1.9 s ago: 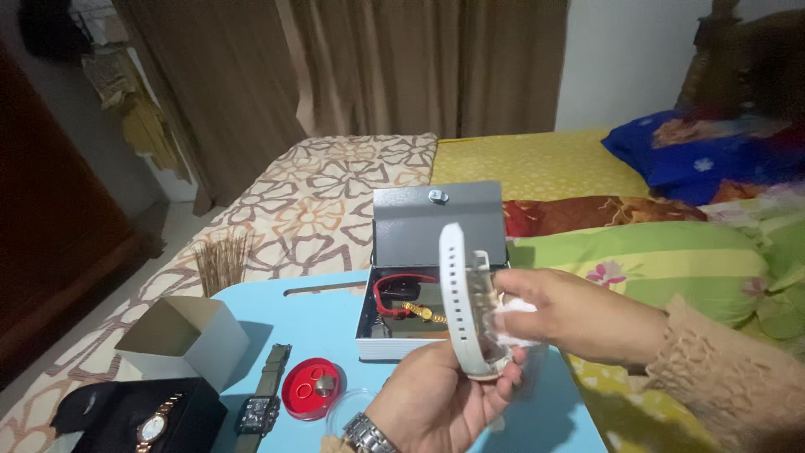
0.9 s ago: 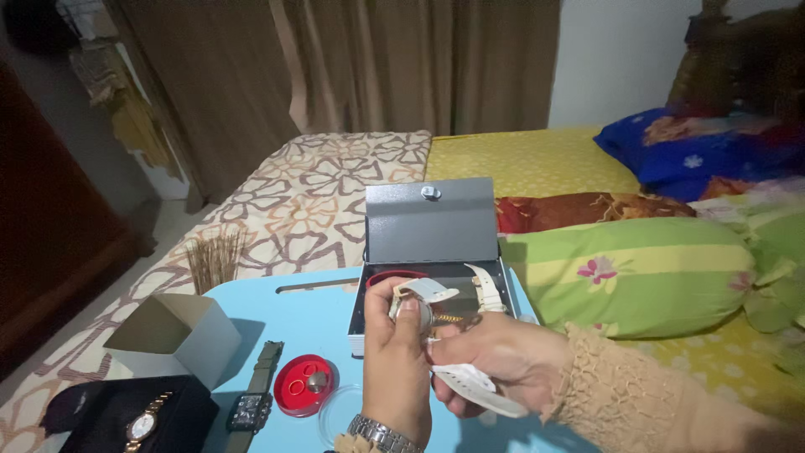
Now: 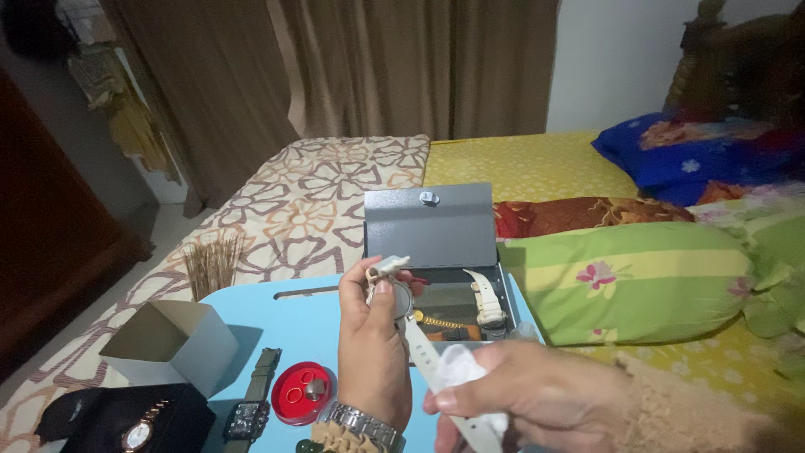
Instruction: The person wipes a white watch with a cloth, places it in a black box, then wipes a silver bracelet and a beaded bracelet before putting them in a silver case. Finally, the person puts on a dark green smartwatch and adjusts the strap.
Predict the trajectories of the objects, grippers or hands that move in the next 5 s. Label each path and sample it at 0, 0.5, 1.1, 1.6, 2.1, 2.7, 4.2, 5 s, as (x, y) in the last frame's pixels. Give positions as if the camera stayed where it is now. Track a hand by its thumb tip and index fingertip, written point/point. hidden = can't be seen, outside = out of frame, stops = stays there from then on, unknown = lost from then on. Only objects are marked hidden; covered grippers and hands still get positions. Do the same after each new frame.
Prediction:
white wristwatch: (402, 308) (444, 400) (465, 391) (455, 372) (437, 358) (447, 384) outside outside
white wiping cloth: (465, 381) (489, 314) (464, 313) (448, 300) (504, 284) (481, 365) (476, 441) (394, 412)
left hand: (384, 282)/(387, 261) (452, 351)/(462, 353) (464, 337)/(488, 315) (445, 330)/(467, 296) (422, 330)/(437, 298) (408, 353)/(421, 341) (373, 362)/(385, 373) (329, 406)/(333, 425)
right hand: (446, 396)/(433, 402) (504, 343)/(503, 352) (450, 326)/(460, 324) (439, 308)/(457, 299) (484, 269)/(485, 273) (444, 334)/(441, 317) (409, 416)/(380, 355) (356, 407)/(351, 407)

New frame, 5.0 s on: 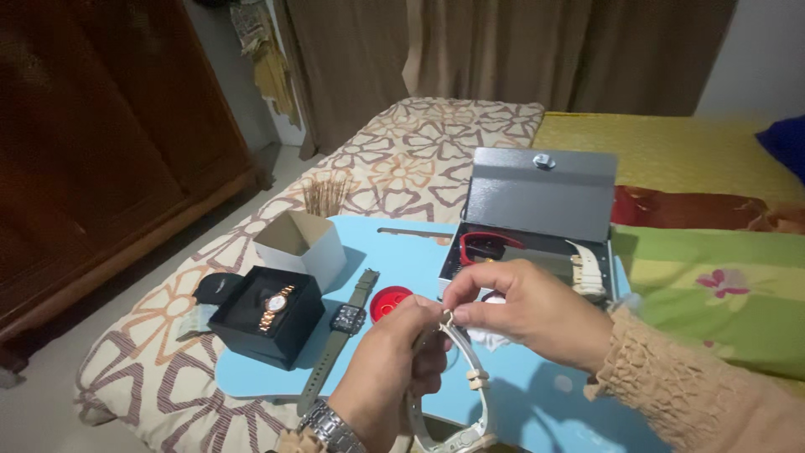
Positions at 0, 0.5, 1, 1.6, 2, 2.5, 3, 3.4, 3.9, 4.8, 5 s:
white wristwatch: (460, 409) (381, 375) (327, 355) (325, 343) (329, 339) (309, 335) (289, 317) (294, 316) (299, 285) (306, 319) (296, 303)
white wiping cloth: (491, 330) (406, 318) (390, 319) hidden hidden hidden (334, 242) (398, 269) (392, 299) (369, 336) (370, 314)
black watch pillow with rose-gold watch: (264, 306) (264, 306) (264, 306) (309, 283) (309, 275) (284, 261) (250, 228) (309, 229) (313, 250) (299, 296) (297, 280)
left hand: (435, 311)/(434, 327) (355, 283)/(376, 300) (313, 300)/(324, 309) (295, 290)/(312, 303) (293, 290)/(310, 300) (291, 274)/(303, 288) (287, 252)/(303, 251) (290, 230)/(293, 255) (271, 240)/(293, 252) (285, 262)/(298, 278) (271, 242)/(287, 260)
right hand: (458, 316)/(452, 317) (372, 278)/(369, 285) (369, 300)/(365, 303) (347, 329)/(362, 289) (351, 309)/(368, 288) (340, 293)/(359, 272) (297, 253)/(318, 192) (370, 229)/(376, 246) (374, 258)/(370, 277) (330, 302)/(349, 273) (334, 284)/(353, 267)

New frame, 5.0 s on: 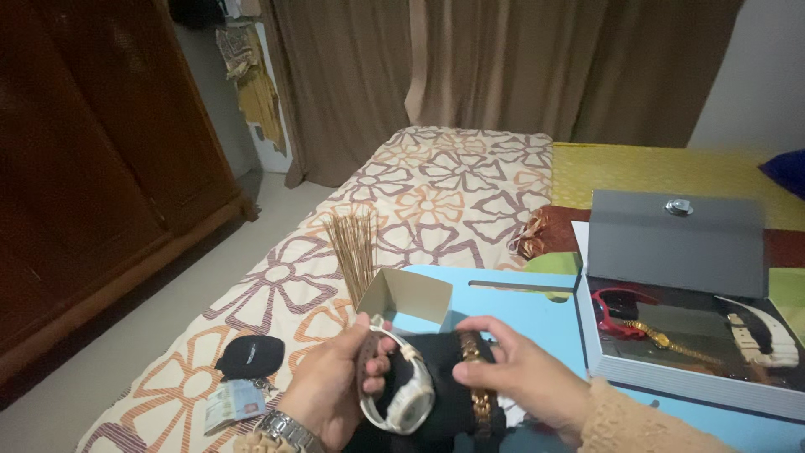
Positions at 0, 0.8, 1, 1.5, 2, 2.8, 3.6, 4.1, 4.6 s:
white wristwatch: (405, 396) (424, 417) (421, 416) (449, 320) (447, 377) (463, 328) (468, 327) (463, 306) (455, 345)
white wiping cloth: (511, 409) (573, 393) (564, 403) (549, 406) (559, 365) (559, 383) (540, 390) (537, 359) (540, 357)
black watch pillow with rose-gold watch: (447, 381) (499, 352) (486, 358) (460, 390) (489, 316) (507, 346) (491, 361) (490, 325) (477, 320)
left hand: (361, 313)/(383, 335) (424, 319)/(421, 325) (432, 325)/(429, 319) (437, 322)/(435, 319) (426, 353)/(443, 325) (459, 339)/(471, 311) (454, 326)/(456, 333) (449, 315)/(440, 322) (448, 332)/(446, 291)
right hand: (459, 371)/(462, 339) (522, 326)/(486, 336) (514, 333)/(477, 346) (493, 372)/(444, 338) (518, 307)/(492, 324) (523, 332)/(521, 342) (493, 337)/(490, 282) (502, 307)/(500, 267) (486, 327)/(469, 264)

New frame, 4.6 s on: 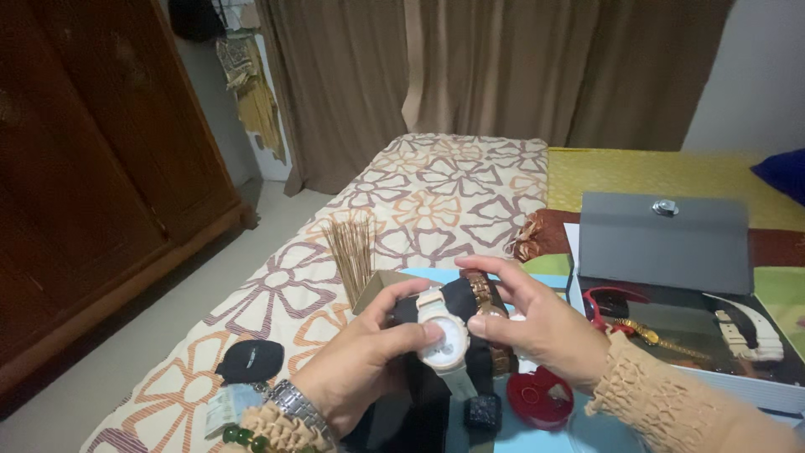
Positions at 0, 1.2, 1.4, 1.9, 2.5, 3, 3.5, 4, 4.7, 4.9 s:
white wristwatch: (441, 341) (427, 355) (425, 378) (444, 404) (445, 344) (401, 348) (435, 341) (438, 355) (445, 361) (444, 362)
white wiping cloth: (523, 352) (539, 377) (538, 376) (519, 373) (498, 394) (509, 377) (498, 370) (504, 378) (495, 385) (489, 376)
black watch pillow with rose-gold watch: (463, 317) (456, 313) (455, 327) (458, 358) (437, 385) (433, 377) (448, 381) (449, 386) (455, 396) (455, 399)
left hand: (434, 328)/(435, 291) (409, 346)/(406, 306) (412, 376)/(413, 315) (438, 417)/(429, 352) (414, 361)/(427, 341) (405, 371)/(404, 344) (411, 351)/(422, 341) (418, 364)/(419, 344) (433, 368)/(443, 352) (431, 368)/(436, 349)
right hand: (471, 324)/(456, 264) (512, 329)/(501, 372) (512, 325)/(501, 363) (502, 335)/(483, 349) (465, 370)/(446, 358) (494, 337)/(470, 331) (468, 340)/(467, 345) (464, 352)/(474, 359) (456, 358)/(456, 365) (457, 364)/(453, 346)

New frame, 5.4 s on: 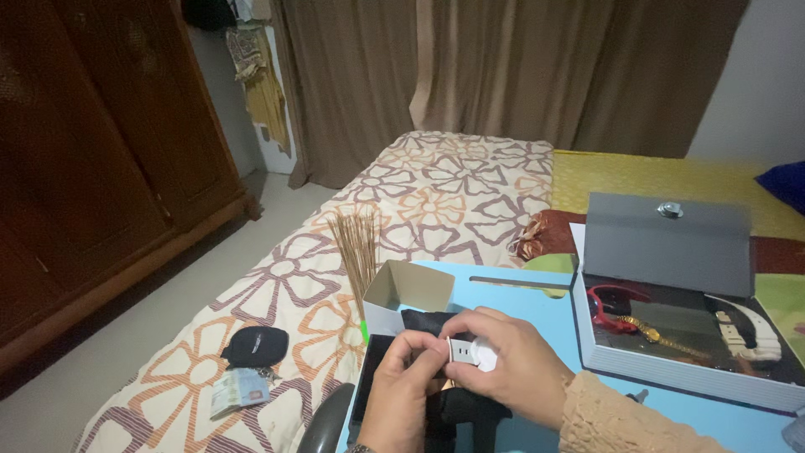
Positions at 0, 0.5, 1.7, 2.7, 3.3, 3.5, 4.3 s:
white wristwatch: (460, 352) (459, 353) (450, 351) (472, 333) (455, 335) (450, 340) (462, 335)
white wiping cloth: (484, 356) (479, 358) (478, 333) (506, 337) (491, 329) (487, 330) (514, 337)
black watch pillow with rose-gold watch: (459, 390) (459, 394) (460, 388) (472, 373) (468, 378) (468, 380) (473, 373)
left hand: (440, 346)/(439, 347) (436, 347)/(437, 347) (431, 342)/(440, 349) (469, 340)/(468, 337) (457, 339)/(453, 334) (455, 337)/(451, 332) (479, 331)/(463, 323)
right hand: (450, 370)/(448, 340) (448, 370)/(452, 341) (457, 352)/(449, 345) (479, 314)/(475, 316) (467, 328)/(464, 324) (465, 333)/(463, 329) (500, 324)/(499, 321)

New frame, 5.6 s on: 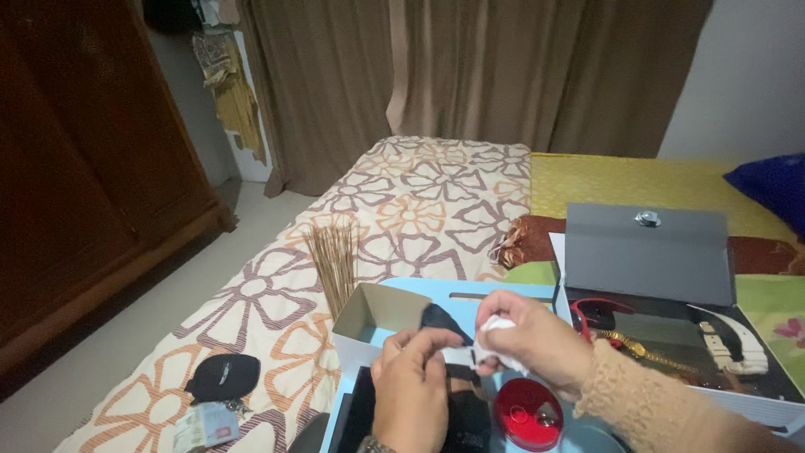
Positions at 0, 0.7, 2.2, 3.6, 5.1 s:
white wristwatch: (459, 357) (449, 354) (461, 350) (464, 349) (411, 303)
white wiping cloth: (498, 342) (480, 347) (511, 380) (508, 380) (498, 350)
black watch pillow with rose-gold watch: (462, 390) (459, 386) (457, 384) (457, 344) (422, 337)
left hand: (439, 355)/(456, 338) (459, 374)/(457, 335) (462, 353)/(463, 345) (461, 355)/(456, 339) (374, 295)/(401, 306)
right hand: (479, 338)/(478, 327) (456, 345)/(466, 329) (493, 334)/(492, 352) (485, 338)/(487, 361) (466, 360)/(452, 303)

